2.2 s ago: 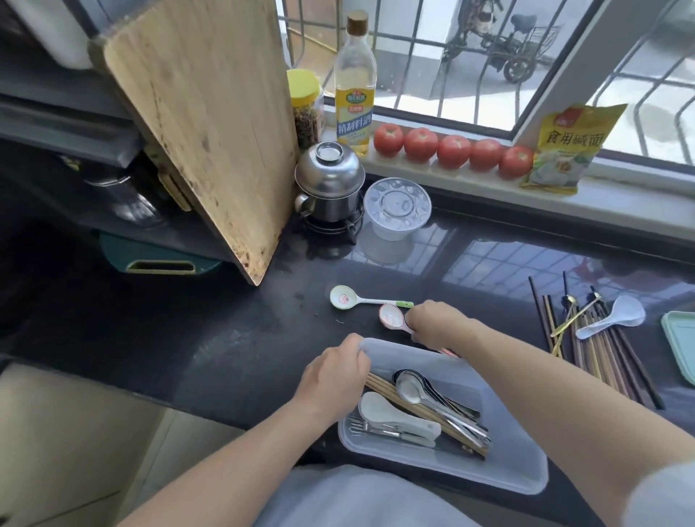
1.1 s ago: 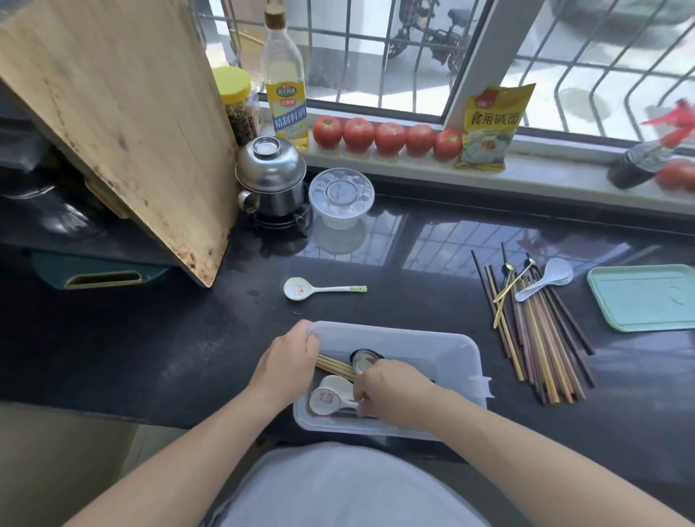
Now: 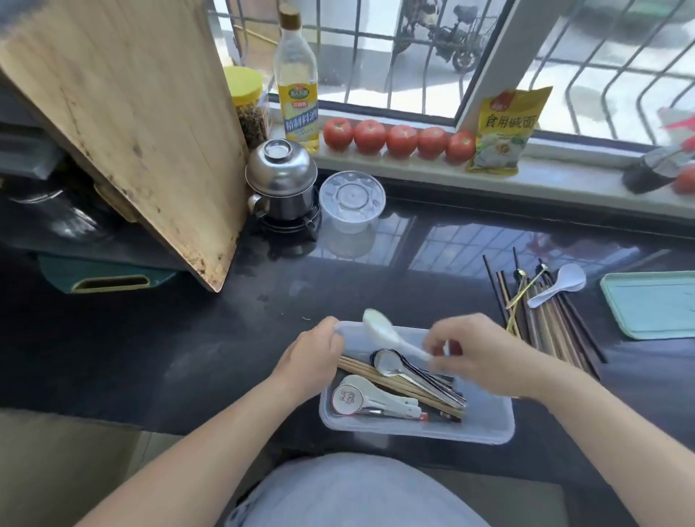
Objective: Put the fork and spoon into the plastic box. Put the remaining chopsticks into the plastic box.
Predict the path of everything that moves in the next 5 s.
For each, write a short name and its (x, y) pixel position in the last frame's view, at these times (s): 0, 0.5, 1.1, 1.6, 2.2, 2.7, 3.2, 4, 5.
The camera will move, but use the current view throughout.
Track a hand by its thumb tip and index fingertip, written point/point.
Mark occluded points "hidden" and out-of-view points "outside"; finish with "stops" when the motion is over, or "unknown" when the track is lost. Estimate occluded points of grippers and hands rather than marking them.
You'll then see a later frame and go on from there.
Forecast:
translucent plastic box: (417, 384) (419, 382) (456, 384) (462, 374) stops
white ceramic spoon with green tip: (400, 342) (372, 399) (428, 395) stops
small gold spoon: (526, 289) (526, 289) (526, 289) (530, 293) (574, 266) (460, 348) hidden hidden (492, 357)
small gold spoon: (515, 302) (515, 302) (515, 302) hidden hidden hidden (549, 309) (440, 358) (476, 366)
small gold utensil: hidden hidden hidden hidden hidden hidden hidden (549, 327) (504, 320)
left hand: (330, 334)/(337, 342) (342, 325)/(345, 339) (378, 319)/(382, 329) (390, 320)/(391, 322) (380, 324)/(383, 332) stops
right hand: (430, 365)/(435, 365) (408, 409)/(409, 410) (587, 373)/(574, 371) (528, 292)/(529, 296) (563, 280)/(559, 286) (497, 369)/(499, 381) (553, 330)/(556, 341) (483, 367)/(488, 371) (514, 324)/(511, 327)

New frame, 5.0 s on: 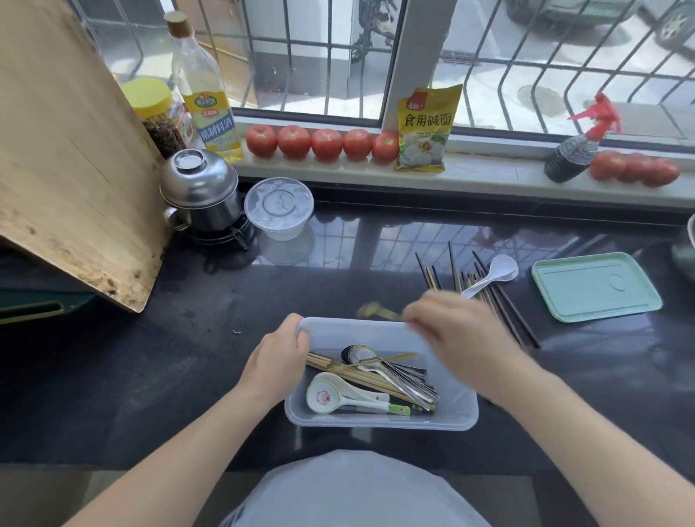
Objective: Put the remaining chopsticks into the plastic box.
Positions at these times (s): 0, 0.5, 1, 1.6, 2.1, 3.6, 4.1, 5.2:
translucent plastic box: (381, 374) (377, 376) (353, 373) (357, 372) (369, 369) (367, 370) (381, 377) (398, 382)
small gold utensil: (397, 317) (357, 365) (357, 365) (357, 365) (357, 365) hidden hidden hidden
light wooden chopstick: hidden (443, 302) (445, 308) (460, 269) (359, 368) hidden hidden hidden
dark brown chopstick: (435, 301) (435, 301) (435, 301) (435, 301) (435, 301) (358, 373) hidden hidden
dark brown chopstick: hidden hidden hidden hidden (459, 316) (459, 316) (466, 328) (384, 374)
left hand: (295, 328)/(300, 339) (298, 331)/(311, 337) (279, 327)/(294, 324) (280, 326)/(297, 322) (290, 324)/(309, 322) (300, 323)/(317, 327) (305, 328)/(310, 339) (321, 338)/(326, 351)
right hand: (416, 321)/(412, 324) (425, 316)/(420, 321) (445, 339)/(459, 338) (460, 299)/(460, 304) (405, 379)/(396, 381) (382, 365)/(368, 366) (480, 338)/(488, 344) (461, 375)/(435, 371)

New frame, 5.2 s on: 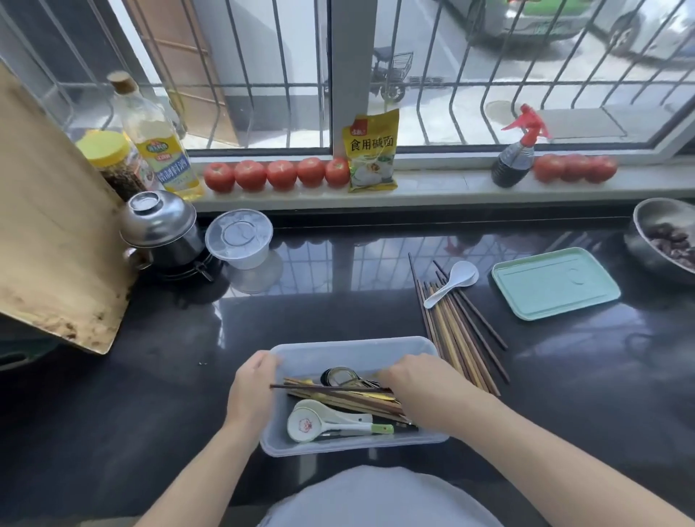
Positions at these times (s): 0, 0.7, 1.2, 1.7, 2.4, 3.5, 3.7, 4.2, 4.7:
dark brown chopstick: (339, 389) (348, 393) (355, 396) hidden hidden hidden hidden hidden hidden
dark brown chopstick: (420, 303) (420, 303) (421, 302) (408, 309) (352, 392) (355, 395) hidden hidden hidden
dark brown chopstick: hidden hidden hidden hidden (429, 329) (431, 320) (372, 294) (354, 392) hidden
left hand: (274, 359)/(281, 372) (273, 360)/(271, 383) (268, 359)/(279, 364) (272, 351)/(281, 374) (257, 342)/(267, 350) (261, 343)/(278, 360) (264, 343)/(282, 357) (261, 344)/(282, 367) (263, 343)/(281, 371)
right hand: (411, 381)/(389, 381) (395, 399)/(388, 395) (423, 334)/(434, 333) (419, 324)/(422, 329) (409, 402)/(401, 397) (445, 332)/(445, 336) (385, 319)/(383, 320) (376, 359)/(381, 365) (437, 344)/(450, 343)

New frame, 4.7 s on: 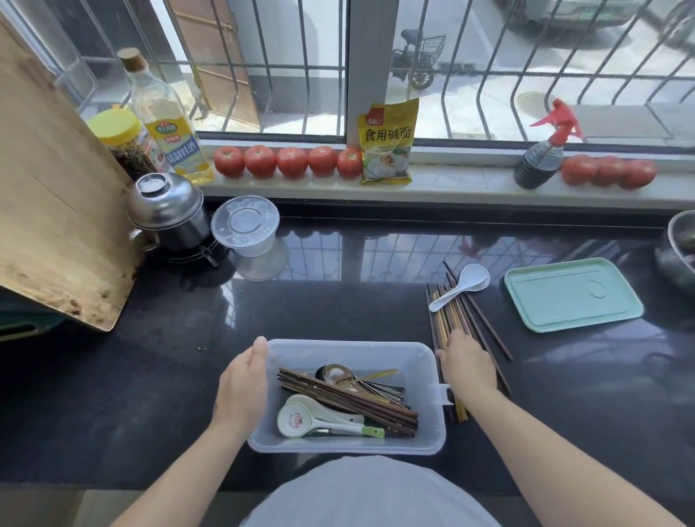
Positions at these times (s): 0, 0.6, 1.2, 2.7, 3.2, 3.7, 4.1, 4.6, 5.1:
dark brown chopstick: (434, 342) (433, 344) (336, 371) (348, 396) hidden hidden hidden hidden hidden
dark brown chopstick: hidden hidden (474, 341) (477, 241) (344, 394) (348, 396) hidden hidden hidden
dark brown chopstick: hidden hidden (440, 347) (440, 347) (440, 347) (440, 347) (444, 346) (441, 350) (380, 390)
right hand: (438, 350)/(452, 349) (439, 361)/(447, 366) (362, 386)/(364, 391) (458, 283)/(456, 287) (368, 391)/(369, 394) (440, 359)/(448, 361) (442, 363)/(458, 363) (450, 376)/(452, 376) (375, 382)/(376, 387)

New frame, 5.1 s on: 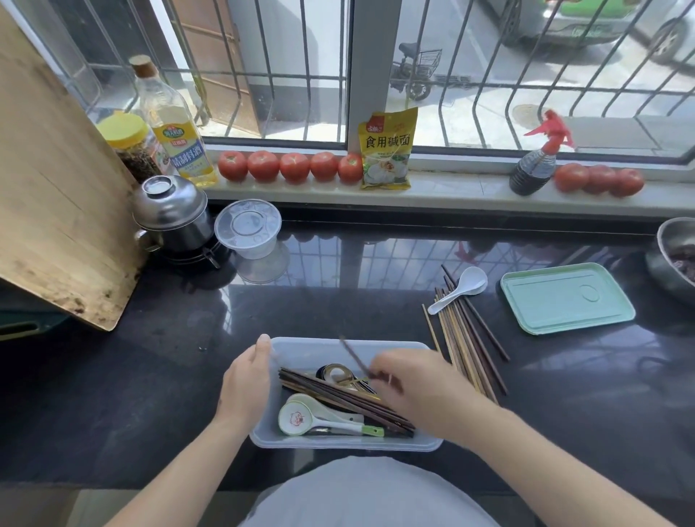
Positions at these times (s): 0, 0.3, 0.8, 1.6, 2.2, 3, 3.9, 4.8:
dark brown chopstick: (382, 382) (347, 390) (350, 392) hidden hidden hidden hidden hidden
light wooden chopstick: (440, 353) (440, 353) (444, 362) (373, 330) (348, 400) hidden hidden hidden
light wooden chopstick: hidden (455, 352) (455, 352) hidden hidden (435, 370) (346, 395) (349, 399)
brown wooden chopstick: hidden hidden hidden hidden hidden hidden (459, 360) (439, 370)
right hand: (376, 377)/(377, 382) (388, 391)/(387, 392) (445, 371)/(454, 373) (388, 347)/(385, 352) (402, 335)/(406, 348) (454, 388)/(453, 392) (372, 390)/(371, 392) (454, 390)/(453, 390)

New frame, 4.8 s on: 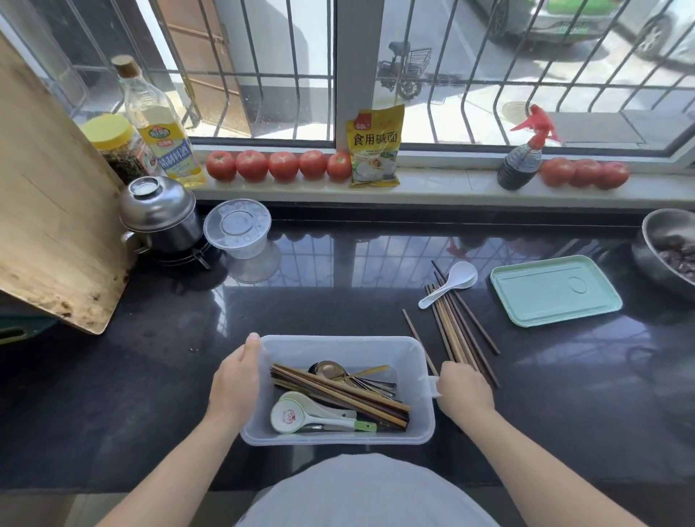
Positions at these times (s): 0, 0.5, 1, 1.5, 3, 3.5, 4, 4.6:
brown wooden chopstick: (430, 364) (338, 326) (338, 387) (339, 389) hidden hidden hidden hidden
brown wooden chopstick: hidden hidden (447, 349) (449, 347) (337, 387) (341, 389) hidden hidden
dark brown chopstick: hidden hidden hidden hidden (451, 345) (449, 341) (439, 351) (329, 369)
right hand: (446, 383)/(444, 384) (357, 353)/(363, 352) (349, 373)/(360, 376) (444, 368)/(454, 365) (385, 395)/(380, 396) (431, 319)/(434, 322) (452, 371)/(455, 372) (377, 386)/(377, 391)

